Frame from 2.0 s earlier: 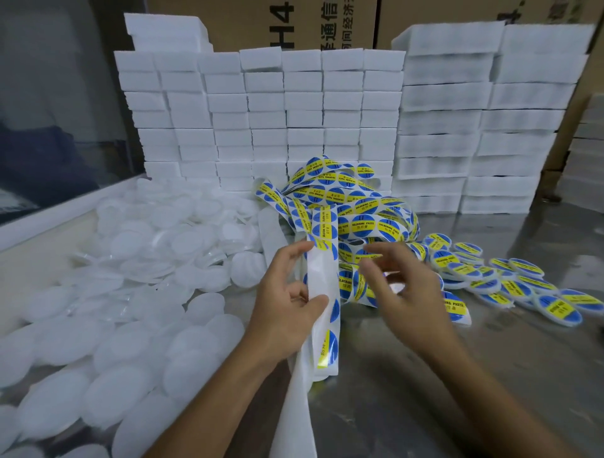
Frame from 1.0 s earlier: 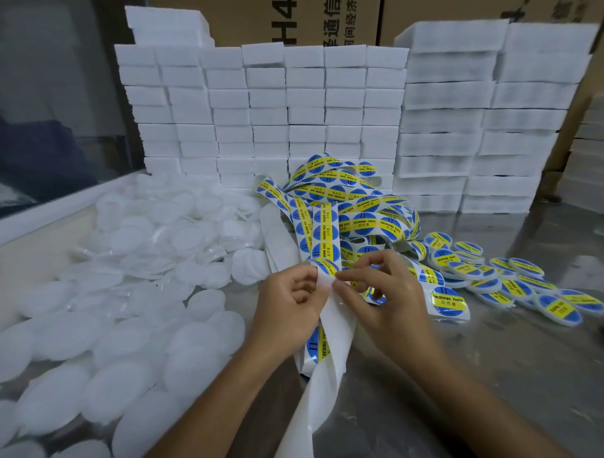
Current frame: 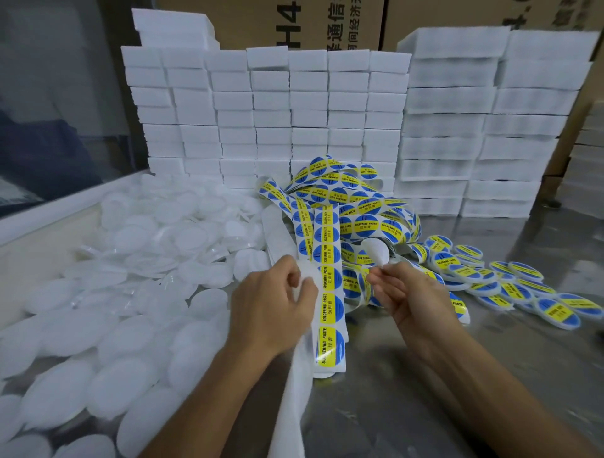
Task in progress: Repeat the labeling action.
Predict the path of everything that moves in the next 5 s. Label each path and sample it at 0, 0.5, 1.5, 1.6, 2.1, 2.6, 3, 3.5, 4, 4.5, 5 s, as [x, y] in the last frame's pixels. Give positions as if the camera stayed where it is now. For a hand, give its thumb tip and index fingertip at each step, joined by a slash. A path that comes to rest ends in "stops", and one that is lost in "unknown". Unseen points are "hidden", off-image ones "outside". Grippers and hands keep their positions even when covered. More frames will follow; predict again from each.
long label strip with peeled white backing: [308, 276] [306, 335] stops
round blue-yellow label: [375, 251] [368, 253] [354, 235] [349, 240] [370, 235] [348, 258] [332, 268] [334, 271] [343, 272] [342, 272] [354, 284]
round white plastic lid: hidden hidden [316, 280] [320, 279] [333, 270] [326, 265] [329, 269] [330, 272] [340, 272] [342, 272] [353, 284]
left hand: [307, 278]/[293, 290] [234, 303]/[231, 301] [317, 260]/[314, 256] [324, 261]/[319, 258] [317, 276]/[317, 259] [314, 273]/[310, 265] [317, 272]/[313, 265] [322, 277]/[315, 267] [338, 287]/[330, 274] [332, 283]/[331, 251] [348, 293]/[344, 257]
right hand: [382, 267]/[374, 269] [373, 270]/[368, 272] [330, 293]/[361, 247] [325, 296]/[356, 250] [354, 269]/[378, 247] [359, 264]/[355, 267] [345, 275]/[344, 273] [346, 277]/[344, 275] [346, 275]/[353, 271] [348, 271]/[352, 257] [356, 266]/[356, 277]

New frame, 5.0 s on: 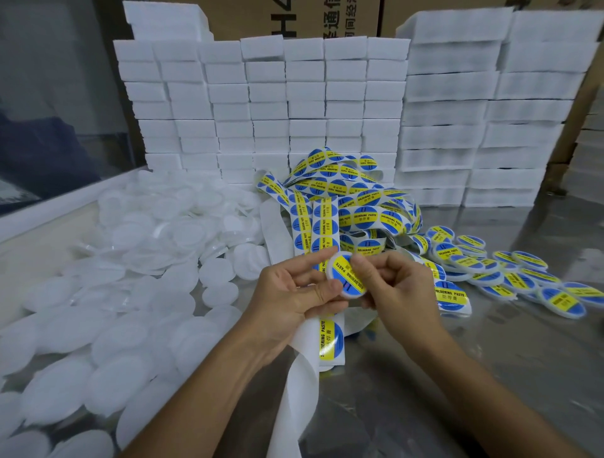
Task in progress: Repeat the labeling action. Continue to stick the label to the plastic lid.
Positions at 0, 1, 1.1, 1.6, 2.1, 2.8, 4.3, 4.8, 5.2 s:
long label strip with peeled white backing: [308, 335] [308, 335] [308, 335] [308, 335] [303, 336] [291, 313] [365, 296] [341, 263] [349, 296]
folded strip of blue-yellow labels: [326, 236] [326, 236] [326, 236] [326, 236] [326, 236] [326, 236] [325, 272] [288, 232] [304, 243]
round blue-yellow label: [348, 276] [335, 279] [331, 281] [328, 281] [467, 262] [456, 273] stops
round white plastic lid: [347, 276] [335, 279] [331, 281] [328, 281] [467, 262] [456, 273] stops
round blue-yellow label: hidden hidden hidden hidden hidden hidden hidden [367, 249] [373, 283]
left hand: [344, 285]/[340, 249] [324, 263]/[333, 257] [323, 261]/[329, 259] [309, 269]/[324, 254] [335, 295]/[301, 292] [309, 272]/[302, 264] [337, 276]/[338, 249] [326, 299]/[311, 275] [365, 309]/[343, 301]
right hand: [353, 258]/[353, 269] [351, 261]/[331, 276] [343, 268]/[330, 270] [312, 307]/[319, 260] [440, 257]/[460, 263] [294, 332]/[307, 266] [387, 267]/[393, 258] [399, 239]/[388, 231] [404, 230]/[394, 249]

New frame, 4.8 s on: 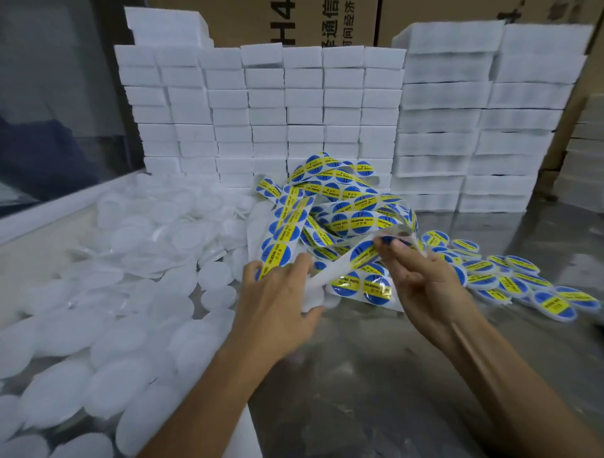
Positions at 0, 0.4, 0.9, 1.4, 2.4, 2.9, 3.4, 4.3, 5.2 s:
long label strip with peeled white backing: [340, 267] [347, 299] [324, 291] [332, 282] [325, 302] stops
folded strip of blue-yellow labels: [287, 236] [303, 247] [310, 247] stops
round blue-yellow label: [364, 253] [370, 286] [331, 271] [336, 251] [338, 269] [337, 266] [339, 262] [329, 268] [334, 275]
round white plastic lid: hidden hidden hidden hidden hidden hidden [268, 264] [322, 272] [330, 275]
left hand: [324, 302]/[310, 278] [363, 312]/[341, 304] [327, 265]/[338, 274] [333, 279]/[344, 280] [266, 255]/[271, 256] [235, 292]/[222, 292] [277, 268]/[273, 252] [317, 274]/[309, 266] [329, 283]/[321, 272]
right hand: [395, 243]/[385, 236] [400, 235]/[391, 253] [330, 291]/[332, 266] [349, 270]/[348, 276] [352, 277]/[343, 263] [351, 273]/[351, 271] [355, 270]/[351, 265] [346, 274]/[342, 268] [341, 279]/[342, 275]

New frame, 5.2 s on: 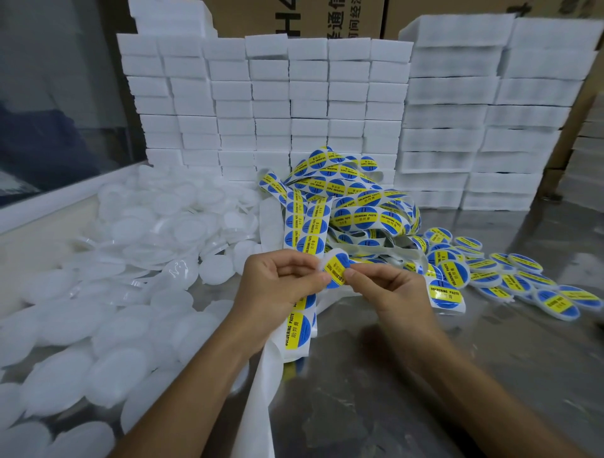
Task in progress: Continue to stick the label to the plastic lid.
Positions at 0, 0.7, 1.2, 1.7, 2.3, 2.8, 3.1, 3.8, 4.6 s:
long label strip with peeled white backing: [328, 298] [328, 298] [328, 298] [328, 298] [328, 298] [350, 322] [349, 312] [336, 276] [338, 269]
round blue-yellow label: [338, 268] [344, 274] [354, 285] [332, 292] [339, 277] [386, 286] [413, 292] [472, 303] [472, 303]
round white plastic lid: [334, 268] [342, 274] [352, 285] [332, 292] [338, 277] [385, 287] [412, 293] [472, 305] [472, 305]
round blue-yellow label: hidden hidden hidden hidden hidden hidden [376, 303] [342, 251] [385, 247]
left hand: [332, 277]/[324, 266] [350, 293]/[334, 285] [354, 304]/[341, 298] [334, 262]/[334, 268] [325, 269]/[326, 258] [368, 351]/[351, 303] [341, 309]/[338, 315] [336, 285]/[340, 288] [319, 290]/[342, 281]
right hand: [344, 273]/[345, 270] [349, 267]/[345, 263] [360, 258]/[362, 283] [339, 271]/[345, 281] [322, 298]/[332, 261] [406, 241]/[414, 252] [449, 271]/[450, 276] [338, 285]/[337, 266] [394, 257]/[390, 260]

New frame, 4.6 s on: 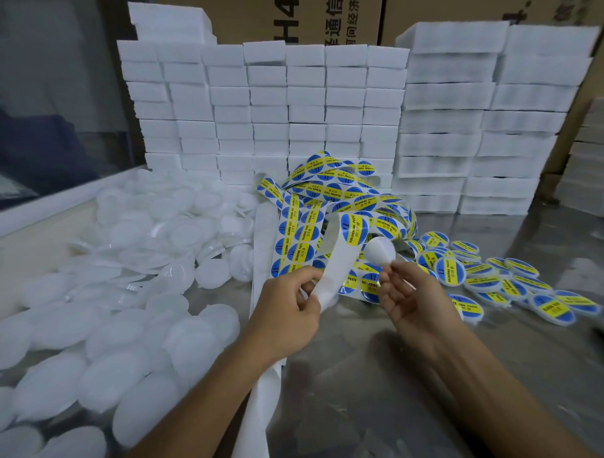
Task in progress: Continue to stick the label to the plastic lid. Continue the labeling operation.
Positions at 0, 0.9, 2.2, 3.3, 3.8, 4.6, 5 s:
long label strip with peeled white backing: [332, 274] [330, 328] stops
round blue-yellow label: [379, 251] [379, 237] [369, 237] [333, 270] [336, 271] [336, 274] [343, 273]
round white plastic lid: hidden hidden [334, 258] [330, 268] [332, 269] [333, 273] [341, 273]
left hand: [314, 294]/[336, 286] [242, 286]/[249, 262] [317, 273]/[311, 257] [317, 272]/[311, 260] [318, 272]/[311, 260] [322, 275]/[317, 264] [339, 290]/[333, 257]
right hand: [389, 262]/[385, 264] [384, 251]/[384, 249] [348, 268]/[372, 246] [348, 272]/[347, 266] [350, 270]/[350, 267] [347, 273]/[348, 272] [349, 268]/[354, 259]

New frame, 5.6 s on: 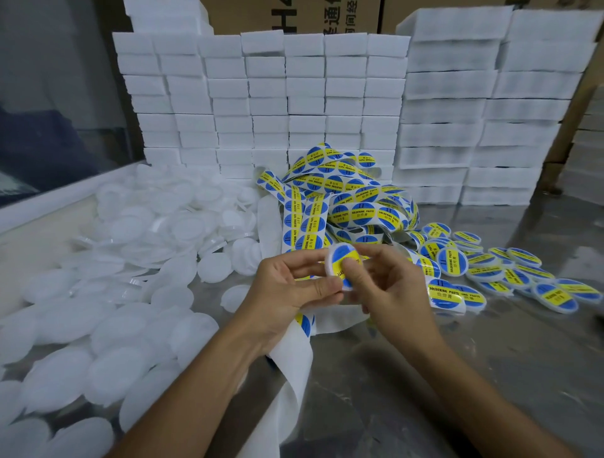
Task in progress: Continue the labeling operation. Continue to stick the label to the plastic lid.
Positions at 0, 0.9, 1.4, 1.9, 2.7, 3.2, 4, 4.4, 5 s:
long label strip with peeled white backing: [335, 319] [335, 319] [335, 319] [335, 319] [338, 317] [342, 303] [319, 288] [328, 284] [329, 261]
folded strip of blue-yellow labels: [311, 238] [311, 238] [311, 238] [311, 238] [311, 238] [310, 256] [292, 253] [296, 256] [307, 262]
round blue-yellow label: [345, 264] [341, 264] [329, 271] [340, 268] [464, 239] hidden hidden hidden hidden
round white plastic lid: [343, 264] [340, 264] [329, 271] [339, 268] [464, 240] hidden hidden hidden hidden
left hand: [346, 282]/[345, 254] [329, 269]/[329, 254] [319, 258]/[324, 250] [325, 267]/[321, 253] [304, 286]/[292, 280] [304, 282]/[294, 264] [289, 263]/[287, 251] [291, 264]/[292, 252] [297, 267]/[300, 252]
right hand: [347, 258]/[346, 253] [337, 274]/[342, 256] [325, 287]/[334, 256] [330, 282]/[343, 237] [448, 240]/[461, 237] [402, 235]/[398, 237] [330, 293]/[325, 246] [337, 285]/[320, 263] [374, 254]/[364, 245]

